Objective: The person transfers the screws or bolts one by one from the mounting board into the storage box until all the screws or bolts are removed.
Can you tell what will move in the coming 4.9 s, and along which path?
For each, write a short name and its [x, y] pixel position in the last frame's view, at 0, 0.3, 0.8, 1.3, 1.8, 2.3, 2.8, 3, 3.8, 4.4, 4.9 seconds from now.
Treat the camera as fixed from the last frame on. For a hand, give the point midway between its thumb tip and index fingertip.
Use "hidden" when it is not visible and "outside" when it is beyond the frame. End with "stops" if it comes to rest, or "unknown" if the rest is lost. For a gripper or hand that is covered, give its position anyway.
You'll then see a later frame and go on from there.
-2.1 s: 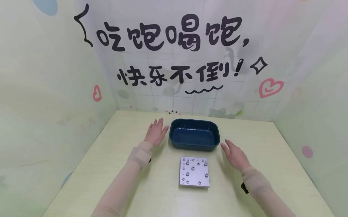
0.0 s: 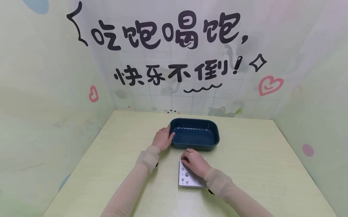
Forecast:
small silver screw: hidden hidden hidden hidden [183, 155] [193, 143] [202, 138] [202, 140] [203, 142] hidden hidden
right hand: [176, 160] [176, 160] [176, 159] [175, 159] [177, 155] [188, 142] [197, 136] [198, 137] [198, 140] [199, 137] [185, 143]

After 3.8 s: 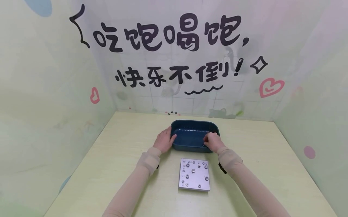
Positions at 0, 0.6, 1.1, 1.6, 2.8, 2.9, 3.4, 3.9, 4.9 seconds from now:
right hand: [199, 142] [200, 139] [186, 145] [181, 161] [180, 165] [180, 165] [181, 165] [185, 163] [187, 162]

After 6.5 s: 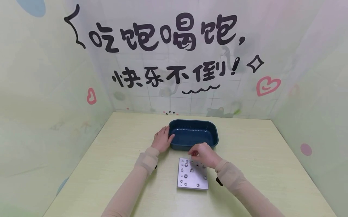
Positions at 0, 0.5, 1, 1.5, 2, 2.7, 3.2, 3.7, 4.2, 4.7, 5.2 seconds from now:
small silver screw: [191, 157] [197, 144] [203, 141] [204, 143] [203, 144] stops
right hand: [186, 156] [192, 143] [198, 139] [199, 141] [199, 140] [199, 142] [196, 154] [194, 161] stops

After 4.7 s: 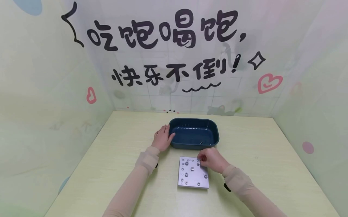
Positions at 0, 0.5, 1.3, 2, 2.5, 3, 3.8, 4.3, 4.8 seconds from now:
small silver screw: hidden hidden [200, 156] [204, 139] [205, 140] [204, 141] [201, 137] stops
right hand: [194, 161] [194, 161] [195, 154] [199, 138] [200, 138] [199, 139] [199, 138] [201, 136] [195, 147]

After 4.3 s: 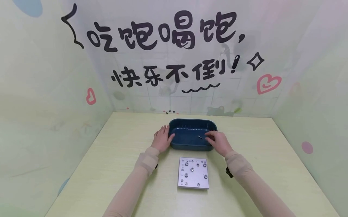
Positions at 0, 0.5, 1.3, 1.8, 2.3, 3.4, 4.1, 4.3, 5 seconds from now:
right hand: [201, 137] [194, 148] [190, 164] stops

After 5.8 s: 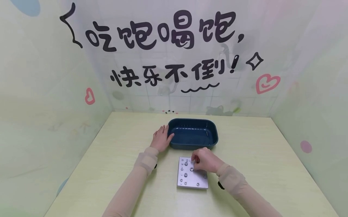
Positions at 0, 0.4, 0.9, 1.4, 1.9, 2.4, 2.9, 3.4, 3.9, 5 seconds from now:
silver bolt: [195, 162] [197, 156] [203, 141] [205, 136] [204, 139] [203, 140] hidden hidden hidden hidden
right hand: [189, 163] [191, 155] [197, 140] [200, 136] [199, 139] [198, 139] [199, 138] [191, 148] [185, 161] [174, 169]

